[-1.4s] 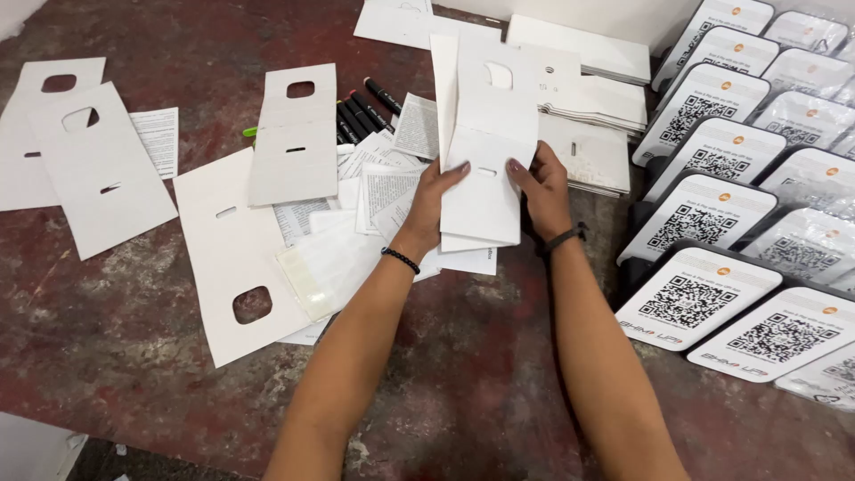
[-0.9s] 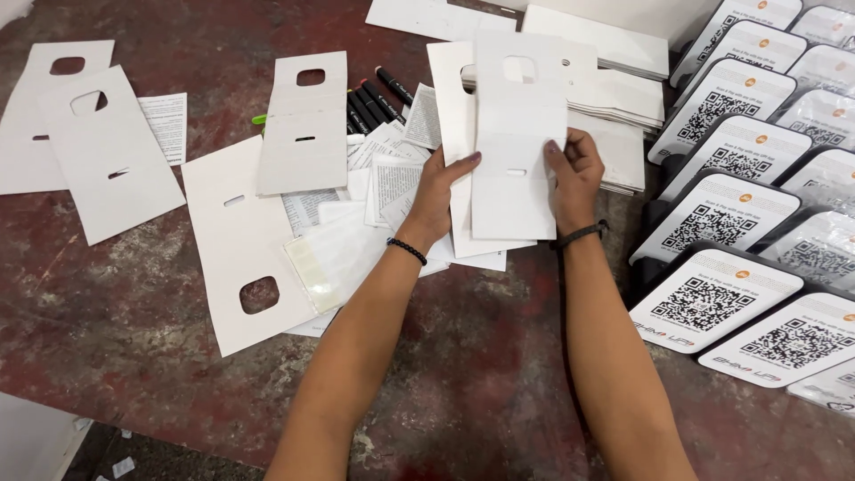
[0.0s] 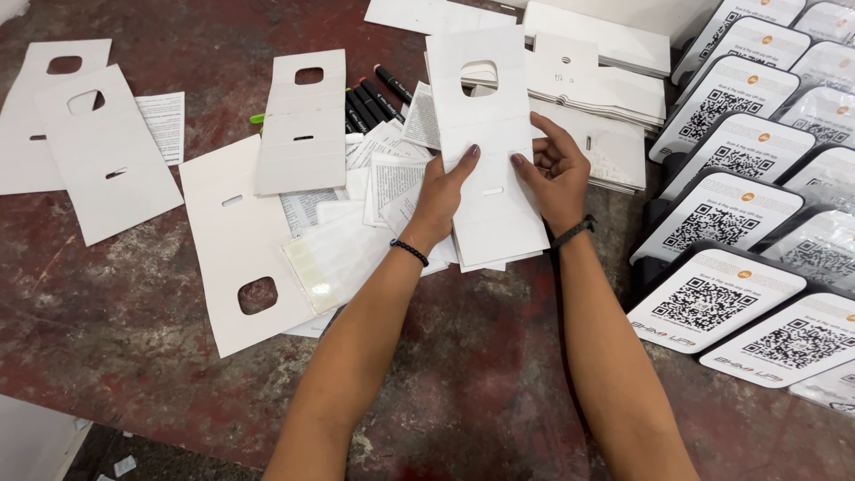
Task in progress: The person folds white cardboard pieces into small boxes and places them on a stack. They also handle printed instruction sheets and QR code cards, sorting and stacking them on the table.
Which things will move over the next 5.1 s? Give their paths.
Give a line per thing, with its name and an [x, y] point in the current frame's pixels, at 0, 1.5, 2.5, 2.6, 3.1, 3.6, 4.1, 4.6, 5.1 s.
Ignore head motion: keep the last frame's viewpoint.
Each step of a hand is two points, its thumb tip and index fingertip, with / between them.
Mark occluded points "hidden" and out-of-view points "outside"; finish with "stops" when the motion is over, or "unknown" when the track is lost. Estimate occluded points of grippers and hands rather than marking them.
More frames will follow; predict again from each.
bunch of white die-cut cardboard pieces: [488, 148] [492, 108] [576, 131] [570, 133] [564, 133] [559, 128] [540, 130] stops
plain white cardboard strip: [444, 17] [444, 17] [444, 17] [444, 17] [444, 17] [444, 17] [444, 17] [444, 17] [418, 18]
left hand: [476, 150]/[483, 152] [434, 133]/[439, 126] [486, 159]/[460, 113] [484, 156]/[461, 116] [483, 158]/[464, 123] [483, 159]/[463, 125] [483, 162]/[464, 129] [487, 160]/[468, 122] [448, 170]/[423, 128]
right hand: [512, 157]/[531, 115] [574, 136]/[573, 123] [612, 155]/[599, 153] [605, 154]/[592, 156] [592, 156]/[587, 160] [583, 146]/[564, 163] [526, 154]/[538, 167] [528, 165]/[526, 160] [463, 55]/[474, 17]

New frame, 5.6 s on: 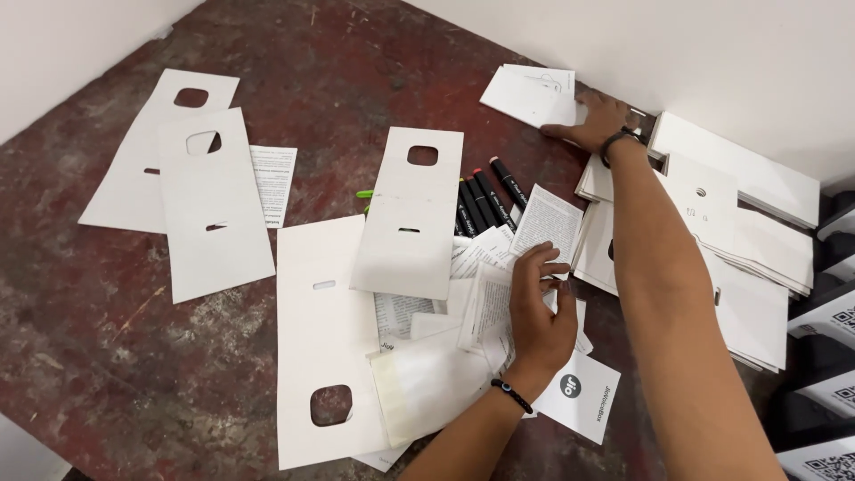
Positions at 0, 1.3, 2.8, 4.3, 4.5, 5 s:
plain white cardboard strip: [537, 104] [519, 153] [570, 63] [733, 152] stops
small white QR code leaflet: [537, 86] [394, 127] stops
right hand: [548, 136]/[585, 100] [510, 170]/[481, 116] [619, 67]/[619, 45] [741, 182]/[725, 152] [741, 171]/[728, 148] [699, 167]/[747, 172]

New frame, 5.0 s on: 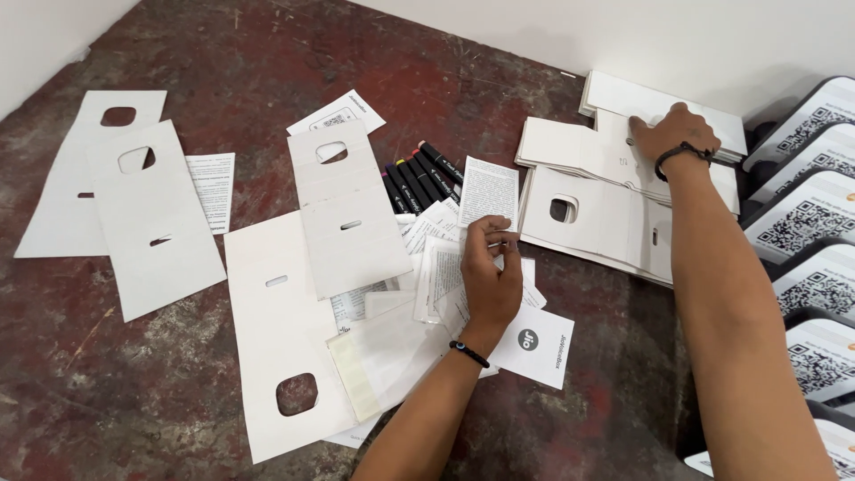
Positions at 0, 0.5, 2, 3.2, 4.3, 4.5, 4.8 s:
plain white cardboard strip: [663, 111] [695, 123] stops
creased white die-cut cardboard piece: [347, 206] [347, 206] [347, 206] [554, 229] [689, 206] [692, 207] [658, 203]
white die-cut cardboard piece: [286, 333] [286, 333] [278, 326] [304, 310] [518, 258] [525, 267] [494, 244]
left hand: [512, 240]/[505, 221] [514, 240]/[507, 221] [290, 288]/[204, 287] [334, 290]/[220, 273] [473, 235]/[473, 212] [478, 241]/[480, 219] [463, 235]/[463, 212]
right hand: [632, 125]/[675, 125] [640, 125]/[672, 130] [360, 266]/[372, 221] [593, 291]/[620, 252] [696, 282]/[721, 259] [704, 282]/[729, 259] [673, 280]/[697, 251]

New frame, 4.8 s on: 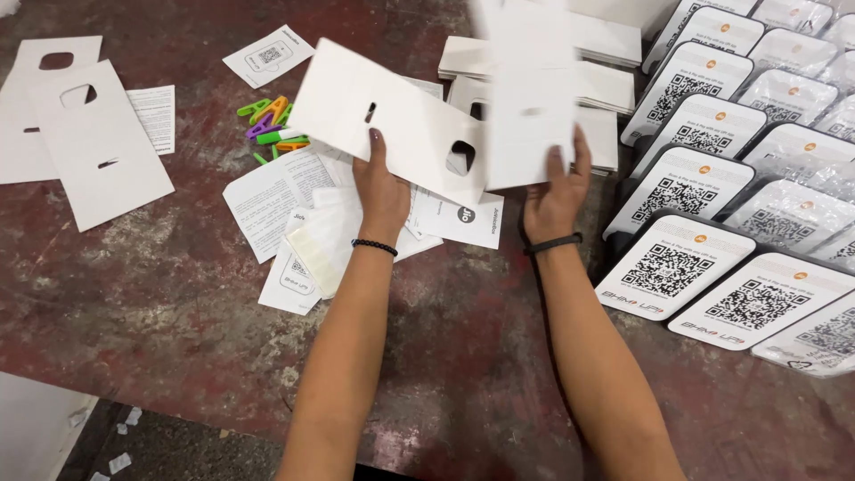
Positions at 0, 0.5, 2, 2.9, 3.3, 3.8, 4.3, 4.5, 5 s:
creased white die-cut cardboard piece: [530, 83] [437, 154] [560, 84] [595, 61] [414, 103] [414, 105] [435, 117] stops
white die-cut cardboard piece: [394, 126] [373, 120] [394, 113] [397, 121] [386, 147] [405, 154] [424, 160] [424, 161] [434, 173]
left hand: [374, 130]/[379, 118] [412, 147]/[418, 132] [367, 128]/[377, 113] [375, 127]/[387, 111] [379, 129]/[413, 111] [410, 133]/[414, 116] [413, 135]/[415, 112] [413, 132]/[415, 111] [422, 139]/[427, 122]
right hand: [551, 150]/[571, 126] [550, 154]/[528, 159] [572, 150]/[590, 125] [574, 166]/[565, 151] [488, 169]/[487, 171] [506, 157]/[528, 142] [518, 155]/[526, 140] [520, 154]/[526, 144] [530, 156]/[530, 146]

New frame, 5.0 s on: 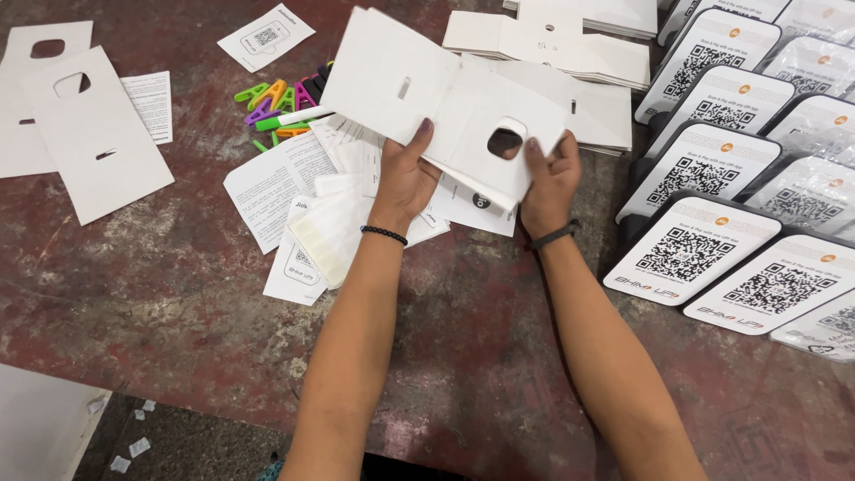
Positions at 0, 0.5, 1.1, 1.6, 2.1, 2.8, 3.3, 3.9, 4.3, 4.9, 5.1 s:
creased white die-cut cardboard piece: [444, 102] [472, 210] [499, 96] [492, 96] [530, 109] [542, 106] [539, 104] [531, 111] [535, 107] stops
white die-cut cardboard piece: [441, 160] [454, 227] hidden hidden hidden hidden hidden hidden hidden hidden hidden
left hand: [428, 125]/[433, 107] [457, 164]/[476, 161] [430, 121]/[435, 106] [409, 111]/[431, 107] [441, 129]/[421, 105] [465, 148]/[431, 103] [466, 153]/[438, 98] [455, 137]/[440, 109] [461, 124]/[444, 106] [463, 137]/[455, 109] [467, 143]/[454, 105]
right hand: [541, 141]/[541, 130] [562, 141]/[548, 122] [588, 135]/[595, 120] [570, 138]/[572, 129] [613, 133]/[602, 134] [619, 137]/[612, 133] [612, 137]/[612, 155] [519, 159]/[532, 159] [527, 156]/[534, 150] [520, 160]/[526, 150] [515, 164]/[524, 146]

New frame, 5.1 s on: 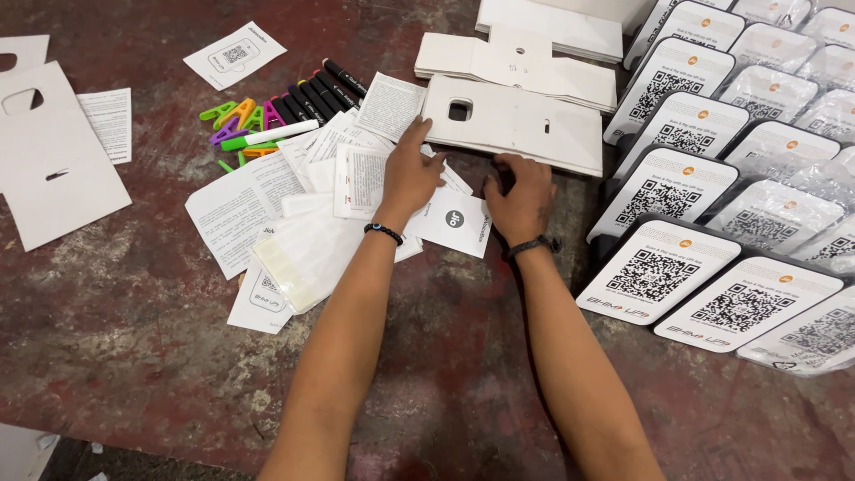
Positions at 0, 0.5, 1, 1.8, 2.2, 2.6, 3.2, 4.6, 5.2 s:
pile of printed instruction sheets: [309, 203] [309, 203] [309, 203] [316, 215] [335, 217] [288, 121] [294, 131] [265, 149] [265, 149]
white Jio logo leaflet: [453, 220] [453, 220] [453, 220] [416, 227] [428, 222] [416, 216] stops
pair of white die-cut cardboard pieces: [43, 142] [43, 142] [43, 142] [43, 142] [43, 142] [43, 142] [43, 142] [24, 138] [32, 131]
left hand: [441, 159]/[428, 121] [439, 159]/[423, 119] [430, 159]/[422, 127] [318, 207]/[287, 176] [356, 189]/[301, 145] [202, 11]/[192, 9] [150, 8]/[135, 14] [29, 196]/outside [44, 162]/outside
right hand: [489, 181]/[497, 163] [491, 178]/[501, 162] [467, 181]/[471, 171] [391, 242]/[390, 204] [407, 225]/[412, 197] [412, 221]/[415, 198] [413, 221]/[416, 199] [417, 215]/[418, 197] [418, 215]/[418, 198]

